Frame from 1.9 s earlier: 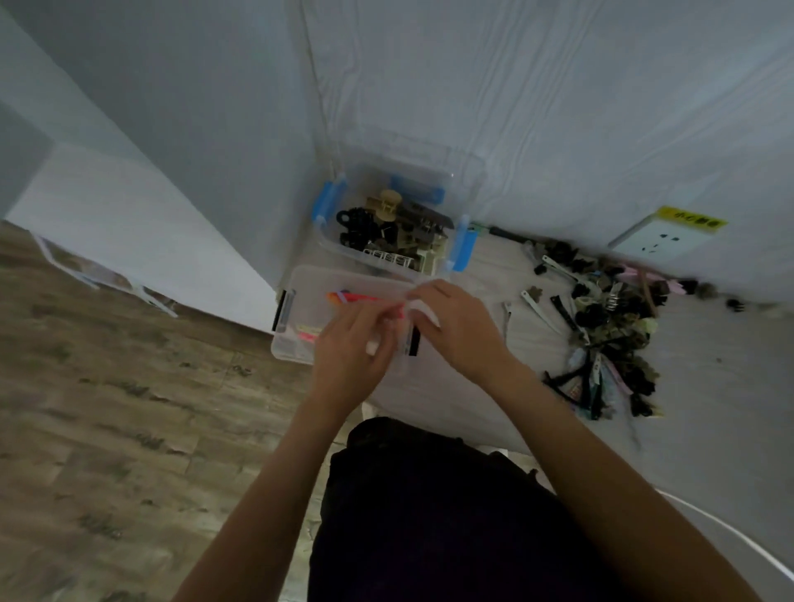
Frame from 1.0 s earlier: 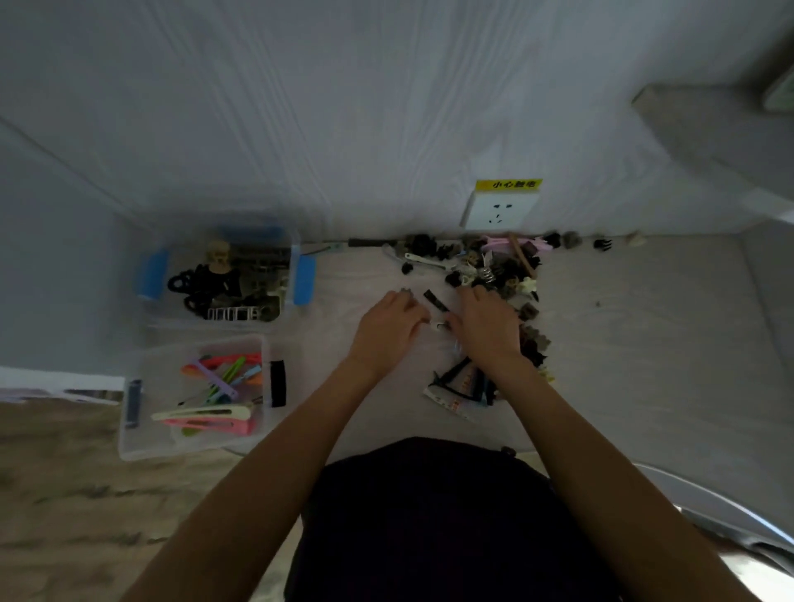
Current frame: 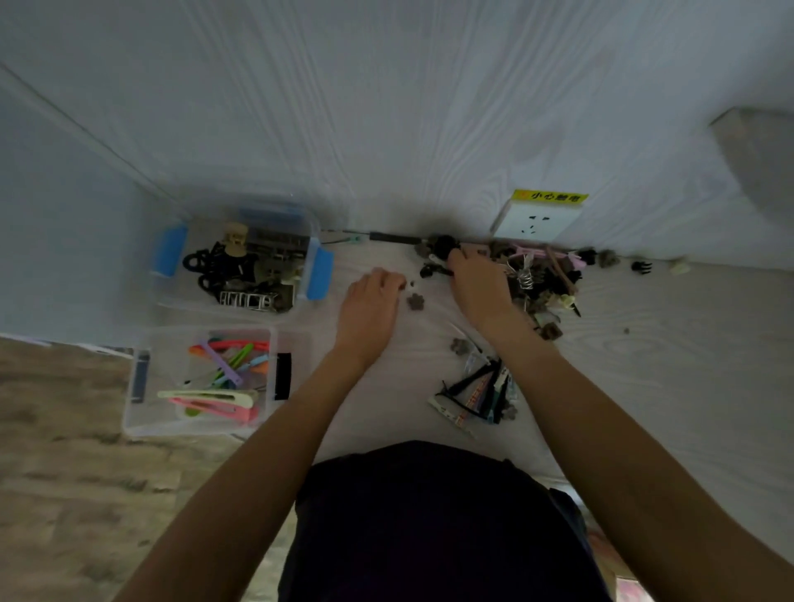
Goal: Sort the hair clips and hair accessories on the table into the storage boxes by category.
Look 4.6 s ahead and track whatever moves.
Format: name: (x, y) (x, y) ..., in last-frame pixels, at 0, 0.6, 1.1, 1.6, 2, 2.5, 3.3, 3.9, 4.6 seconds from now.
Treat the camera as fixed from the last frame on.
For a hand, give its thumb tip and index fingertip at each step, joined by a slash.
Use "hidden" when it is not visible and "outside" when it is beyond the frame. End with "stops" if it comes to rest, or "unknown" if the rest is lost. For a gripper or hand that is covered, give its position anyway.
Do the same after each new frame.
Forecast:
bunch of white and green slim clips: hidden hidden (411, 281) (408, 289) (407, 288) (406, 267) (431, 292) (365, 275) (223, 369)
bunch of black and white slim clips: (439, 269) (440, 274) (432, 259) (448, 285) (468, 297) (480, 309) (487, 294) (458, 306) (205, 332)
long dark brown clip: (392, 238) (392, 238) (407, 243) (421, 260) stops
left hand: (391, 293)/(396, 288) (411, 275)/(409, 277) (401, 272)/(384, 246) (392, 300)/(393, 262) (395, 292)/(388, 288) (389, 277)/(389, 275) (427, 298)/(414, 291) (354, 284)/(344, 290) (220, 383)/(223, 357)
right hand: (464, 275)/(458, 262) (460, 293)/(460, 282) (443, 275)/(447, 266) (460, 300)/(467, 293) (463, 311)/(472, 300) (478, 324)/(485, 310) (479, 303)/(488, 299) (450, 303)/(441, 314) (198, 339)/(207, 333)

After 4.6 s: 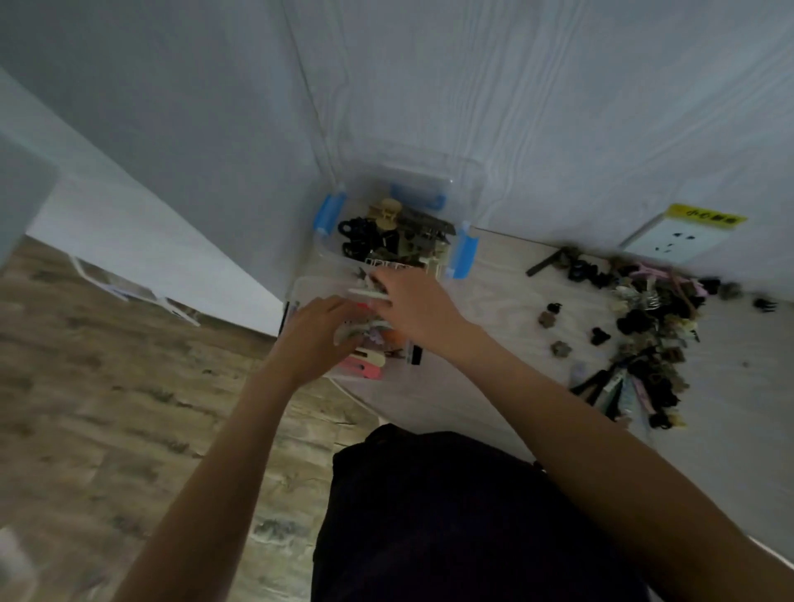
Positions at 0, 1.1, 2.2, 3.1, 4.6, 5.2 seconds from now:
bunch of long black clips: (595, 382) (591, 392) (582, 340) (545, 348) (346, 346) (355, 353)
bunch of teal, black and patterned clips: (627, 400) (638, 396) (608, 399) (619, 398) (382, 296) (370, 315)
left hand: (357, 339)/(362, 316) (551, 422)/(560, 402) (576, 358)/(552, 315) (547, 362)/(520, 343) (341, 349)/(347, 314) (343, 329)/(344, 319)
right hand: (367, 290)/(371, 287) (653, 442)/(641, 414) (625, 372)/(640, 359) (607, 387)/(647, 403) (365, 304)/(377, 309) (375, 332)/(363, 313)

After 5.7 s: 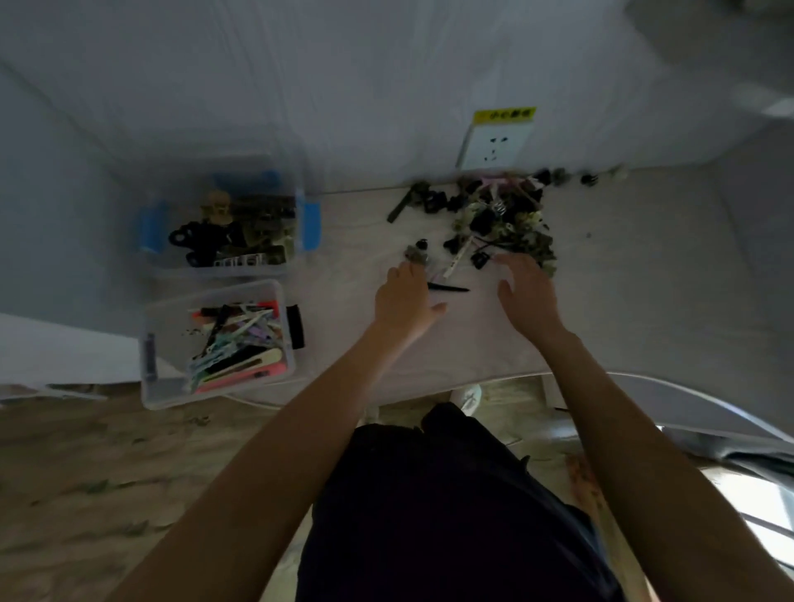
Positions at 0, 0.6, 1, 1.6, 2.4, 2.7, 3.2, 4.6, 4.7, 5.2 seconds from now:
black pointed clip bunched with a pale clip: (445, 288) (428, 281) (458, 246) (446, 267) (272, 305) (231, 338) hidden hidden hidden hidden
bunch of thin dark clips: (491, 243) (486, 252) (502, 249) (485, 256) (382, 263) (254, 268) hidden hidden hidden hidden
long dark brown clip: (399, 207) (399, 207) (399, 207) (399, 207) (399, 207) (399, 207) (399, 207) (396, 234) hidden hidden
left hand: (447, 299)/(418, 265) (411, 287)/(407, 281) (455, 255)/(443, 253) (437, 271)/(424, 270) (261, 313)/(266, 297) (228, 347)/(221, 312) (225, 308)/(228, 296) (393, 235)/(393, 230) (416, 220)/(412, 229) (443, 252)/(440, 241)
right hand: (505, 280)/(497, 258) (501, 257)/(500, 237) (521, 261)/(516, 245) (496, 256)/(504, 246) (383, 262)/(368, 266) (258, 276)/(266, 282) (262, 302)/(251, 289) (490, 239)/(483, 229) (497, 237)/(491, 228) (527, 228)/(523, 232)

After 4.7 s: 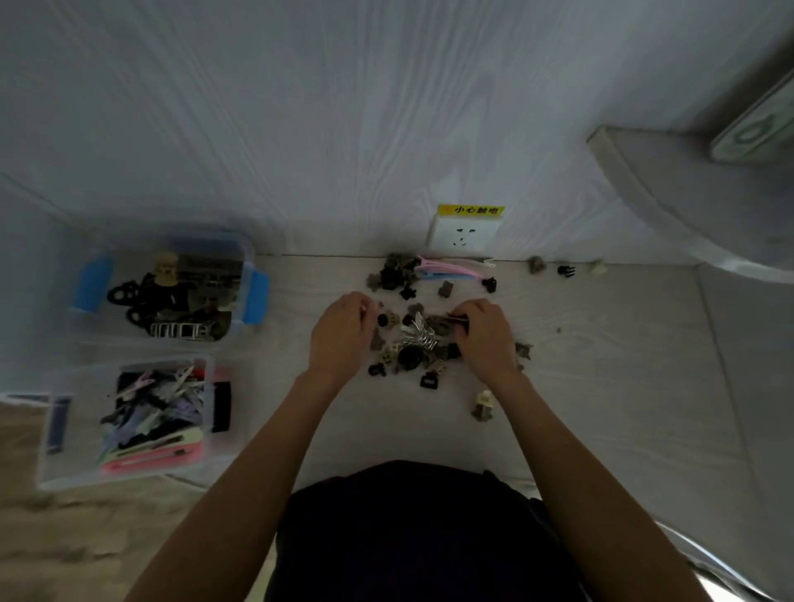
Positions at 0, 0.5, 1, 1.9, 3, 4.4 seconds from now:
long dark brown clip: hidden hidden hidden (358, 298) (449, 279) hidden
bunch of long pink, blue and brown clips: (449, 268) (449, 268) (449, 268) (438, 270) (483, 276) (201, 354)
left hand: (372, 302)/(369, 307) (400, 334)/(400, 320) (393, 326)/(388, 311) (353, 303)/(349, 297) (451, 289)/(444, 274) (124, 424)/(125, 399)
right hand: (460, 322)/(456, 311) (491, 319)/(488, 321) (473, 326)/(470, 311) (456, 279)/(462, 268) (491, 278)/(505, 284) (213, 361)/(220, 371)

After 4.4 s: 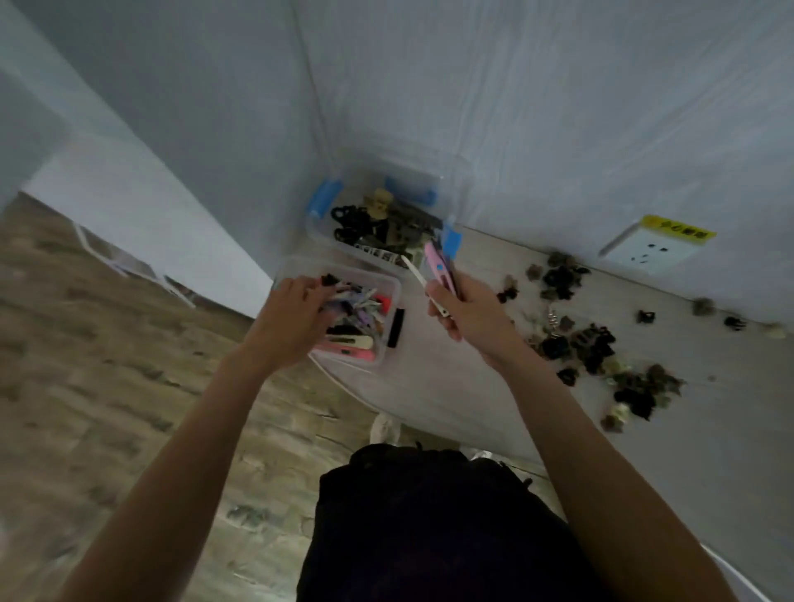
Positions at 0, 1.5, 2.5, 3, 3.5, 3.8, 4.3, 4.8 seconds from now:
bunch of long pink, blue and brown clips: (438, 268) (334, 309) (325, 307) (325, 307) (325, 307) (325, 307) (325, 307) (342, 309)
small yellow-green slim clip: hidden hidden hidden hidden (615, 344) (563, 314) hidden hidden
left hand: (334, 309)/(327, 294) (328, 327)/(338, 323) (561, 365)/(580, 333) (532, 347)/(545, 324) (521, 353)/(531, 320) (478, 322)/(479, 306) (328, 333)/(318, 303) (319, 314)/(330, 295)
right hand: (431, 281)/(427, 292) (376, 326)/(357, 308) (605, 392)/(619, 366) (636, 374)/(620, 353) (626, 348)/(625, 344) (572, 324)/(572, 333) (336, 297)/(346, 273) (369, 327)/(362, 320)

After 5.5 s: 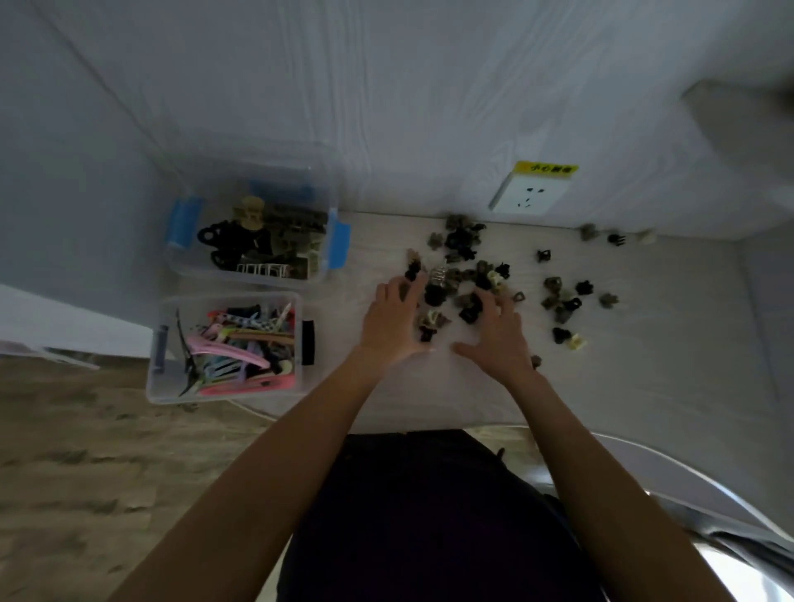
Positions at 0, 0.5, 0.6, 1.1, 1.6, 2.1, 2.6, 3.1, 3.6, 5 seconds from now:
handful of small dark claw clips: (452, 309) (439, 309) (437, 308) (395, 239) (285, 234) (299, 239) hidden hidden hidden hidden
handful of black and cream claw clips: (491, 277) (491, 277) (491, 277) (491, 277) (491, 277) (491, 277) (472, 280) (438, 294) (429, 292) hidden
left hand: (436, 349)/(421, 274) (438, 326)/(427, 291) (437, 323)/(425, 298) (383, 254)/(380, 221) (284, 256)/(268, 223) (277, 220)/(278, 207) (445, 320)/(423, 239) (425, 307)/(415, 275) (415, 304)/(418, 279) (311, 233)/(313, 220)
right hand: (452, 344)/(478, 290) (432, 325)/(451, 294) (433, 324)/(444, 300) (386, 259)/(394, 229) (309, 242)/(291, 217) (327, 226)/(312, 207) (475, 317)/(503, 263) (440, 314)/(465, 284) (431, 306)/(438, 278) (392, 265)/(377, 248)

